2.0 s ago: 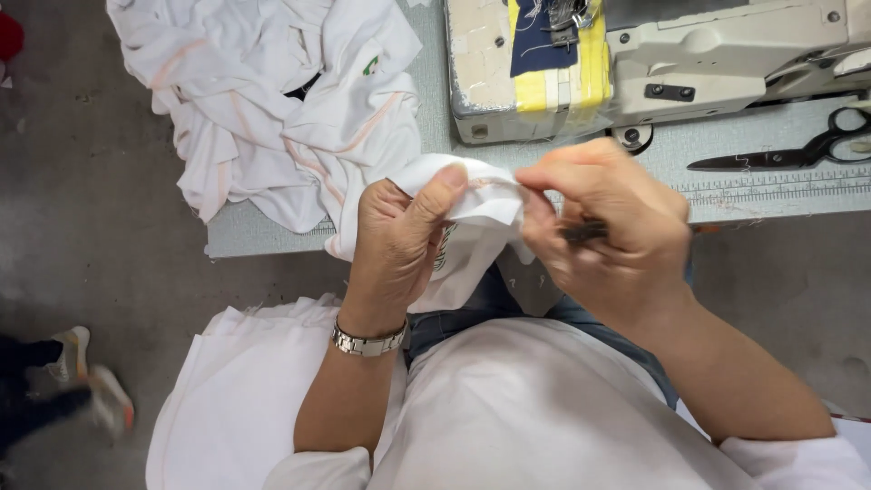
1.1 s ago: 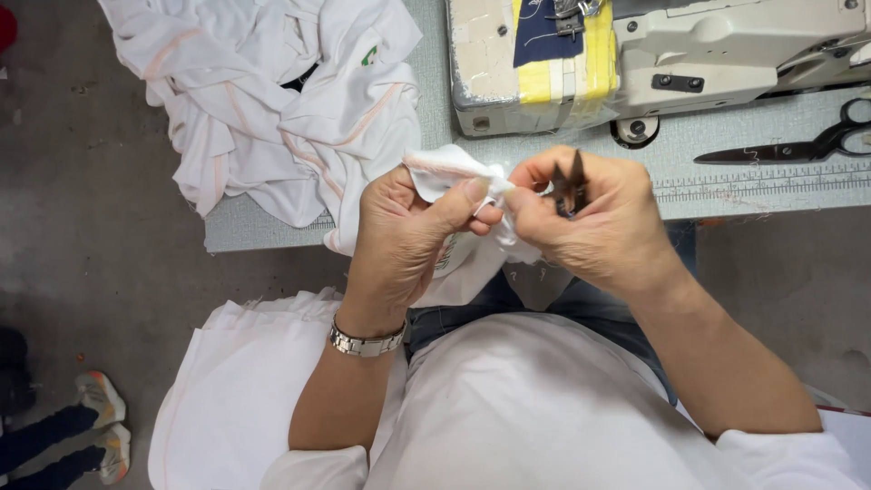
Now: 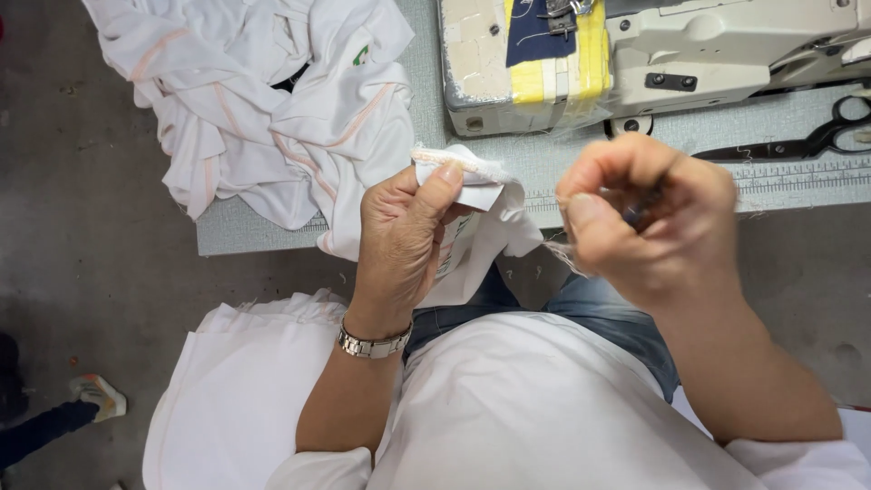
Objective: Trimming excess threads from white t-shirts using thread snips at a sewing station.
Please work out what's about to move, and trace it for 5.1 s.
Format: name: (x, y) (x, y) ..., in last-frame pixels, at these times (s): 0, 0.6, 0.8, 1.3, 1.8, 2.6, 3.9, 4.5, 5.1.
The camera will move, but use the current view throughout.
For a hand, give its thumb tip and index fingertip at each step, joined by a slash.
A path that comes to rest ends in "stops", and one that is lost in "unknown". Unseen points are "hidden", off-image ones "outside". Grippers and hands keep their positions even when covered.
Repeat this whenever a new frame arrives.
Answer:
white t-shirt with green print: (476, 229) (486, 220) (475, 210) (443, 216) (458, 230) (466, 240) (506, 241) (484, 255) (495, 253)
thread snips: (640, 211) (635, 339) (575, 338) (527, 459) (548, 312) (565, 193) hidden (549, 238) (609, 212)
left hand: (459, 169)/(487, 176) (470, 181)/(471, 193) (483, 183)/(477, 183) (448, 177)/(431, 221) (438, 153)/(421, 194) (442, 192)/(429, 237) (474, 233)/(483, 222) (487, 197)/(498, 208) (502, 205)/(499, 207)
right hand: (579, 198)/(569, 202) (534, 334)/(550, 344) (501, 339)/(513, 342) outside/(470, 456) unknown

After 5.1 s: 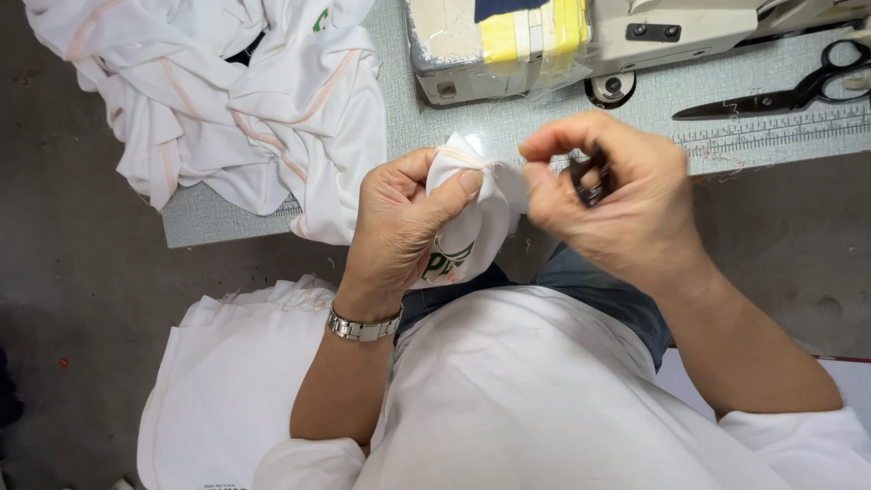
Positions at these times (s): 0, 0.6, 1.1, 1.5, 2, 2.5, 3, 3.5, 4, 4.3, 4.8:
white t-shirt with green print: (472, 229) (473, 231) (457, 232) (453, 246) (459, 251) (451, 263) (454, 244) (472, 199) (456, 188) (471, 202) (491, 215)
thread snips: (588, 177) (588, 120) (584, 156) (523, 206) (573, 180) (558, 171) (547, 165) (587, 110) (486, 268) (597, 194) (569, 164)
left hand: (476, 177)/(474, 179) (476, 190)/(475, 193) (456, 183)/(439, 190) (464, 193)/(445, 209) (499, 248)/(490, 243) (450, 278)/(434, 277) (466, 178)/(455, 206) (422, 152)/(416, 142) (447, 136)/(462, 156) (460, 149)/(472, 172) (481, 165)/(478, 206)
right hand: (534, 168)/(532, 158) (525, 148)/(536, 168) (520, 163)/(527, 177) (480, 203)/(493, 208) (514, 206)/(503, 215) (806, 50)/(807, 62) (487, 210)/(482, 203) (514, 131)/(508, 123) (487, 228)/(465, 208) (536, 155)/(538, 158) (526, 149)/(526, 166)

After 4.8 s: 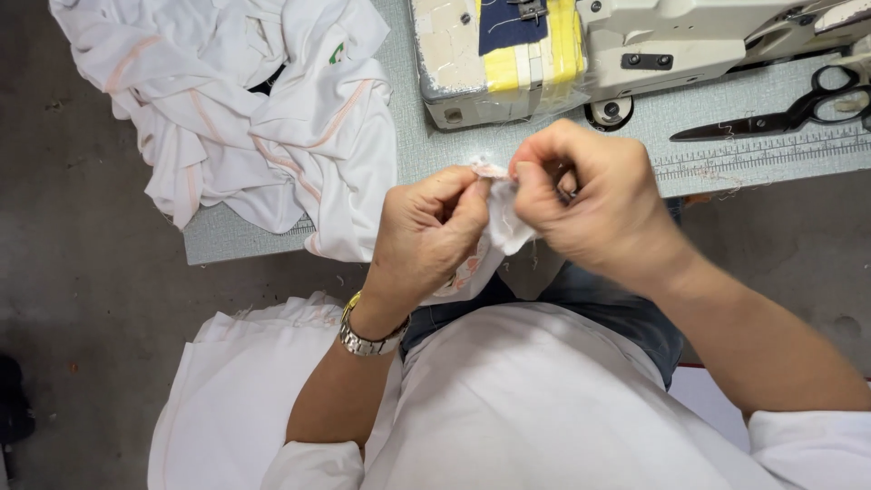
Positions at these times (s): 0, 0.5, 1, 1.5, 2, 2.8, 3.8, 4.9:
white t-shirt with green print: (493, 231) (489, 231) (465, 239) (434, 279) (462, 214) (498, 225) (503, 239) (484, 243)
thread snips: (565, 184) (625, 137) (727, 180) (595, 208) (502, 227) (616, 113) (579, 191) (612, 143)
left hand: (483, 186)/(481, 223) (495, 187)/(487, 191) (451, 168)/(441, 187) (427, 194)/(430, 219) (449, 135)/(467, 161) (493, 178)/(496, 189) (501, 193)/(512, 189) (489, 191)/(489, 221)
right hand: (525, 170)/(524, 186) (568, 147)/(554, 166) (633, 181)/(622, 141) (729, 245)/(732, 251) (462, 216)/(489, 143) (537, 113)/(547, 152) (579, 153)/(572, 156) (549, 160)/(525, 175)

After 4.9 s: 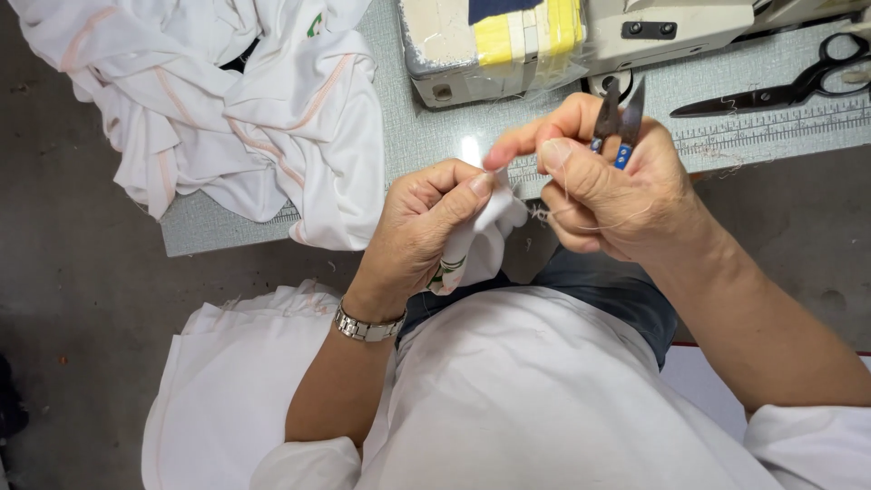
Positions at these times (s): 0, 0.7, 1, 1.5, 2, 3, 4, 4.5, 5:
white t-shirt with green print: (479, 234) (473, 239) (475, 238) (468, 261) (459, 245) (451, 228) (462, 237) (463, 220) (457, 231)
thread snips: (616, 125) (613, 156) (560, 192) (613, 179) (677, 162) (523, 169) (556, 134) (543, 82) (511, 162)
left hand: (483, 179)/(484, 210) (476, 175)/(484, 201) (472, 171)/(478, 198) (494, 207)/(496, 237) (445, 191)/(443, 224) (445, 154)/(458, 158) (475, 173)/(478, 176) (455, 151)/(454, 147) (459, 164)/(461, 153)
right hand: (549, 145)/(523, 161) (551, 159)/(542, 165) (506, 203)/(504, 182) (529, 244)/(500, 239) (608, 147)/(604, 140) (497, 184)/(486, 160) (496, 169)/(487, 162) (499, 121)/(506, 72) (490, 167)/(496, 169)

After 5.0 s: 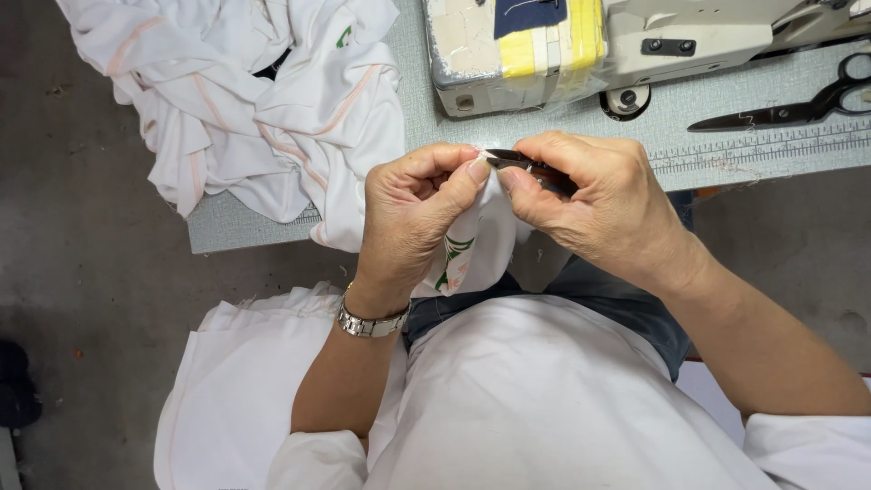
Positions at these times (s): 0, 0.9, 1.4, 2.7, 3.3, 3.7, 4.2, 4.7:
white t-shirt with green print: (476, 234) (458, 231) (455, 230) (469, 241) (483, 246) (481, 247) (482, 235) (478, 248)
thread snips: (531, 169) (457, 220) (568, 133) (517, 184) (516, 187) (519, 194) (554, 200) (524, 196)
left hand: (480, 169)/(483, 159) (447, 156)/(451, 189) (465, 163)/(478, 164) (465, 159)/(477, 147) (481, 182)/(488, 178) (485, 183)/(491, 182) (473, 171)/(486, 166) (480, 183)/(491, 171)
right hand: (511, 173)/(516, 175) (475, 200)/(462, 149) (500, 149)/(505, 156) (506, 178)/(496, 168) (501, 185)/(511, 214) (498, 181)/(497, 193) (520, 200)/(527, 211) (507, 196)/(521, 206)

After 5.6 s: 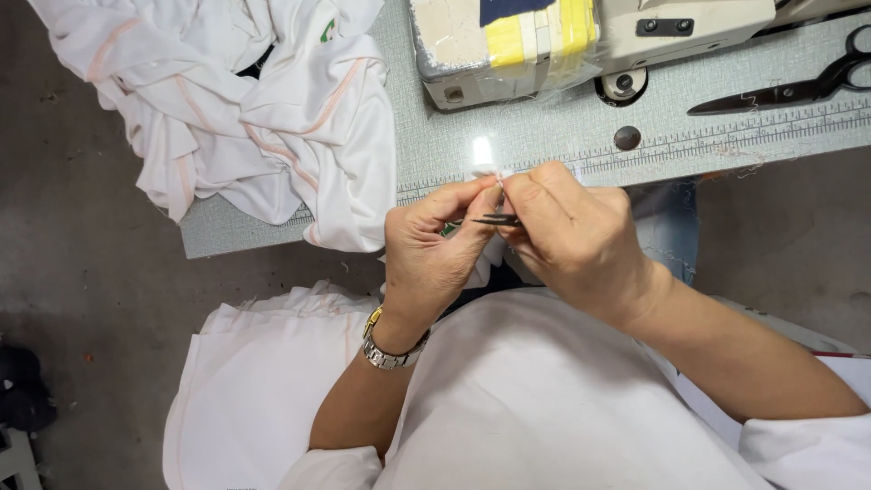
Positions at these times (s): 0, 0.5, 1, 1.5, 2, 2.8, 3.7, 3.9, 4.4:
thread snips: (498, 220) (533, 209) (541, 194) (590, 145) (522, 200) (528, 171) (530, 209) (527, 209) (513, 201)
left hand: (492, 196)/(495, 179) (478, 182)/(483, 174) (488, 197)/(492, 178) (470, 185)/(483, 185) (470, 189)/(478, 179) (477, 195)/(485, 185) (485, 200)/(490, 189) (486, 201)/(490, 188) (495, 203)/(492, 188)
right hand: (502, 207)/(505, 185) (503, 195)/(504, 188) (509, 181)/(519, 192) (543, 189)/(540, 187) (497, 207)/(516, 223) (519, 191)/(504, 208) (507, 213)/(523, 235) (508, 211)/(531, 236) (520, 201)/(514, 233)

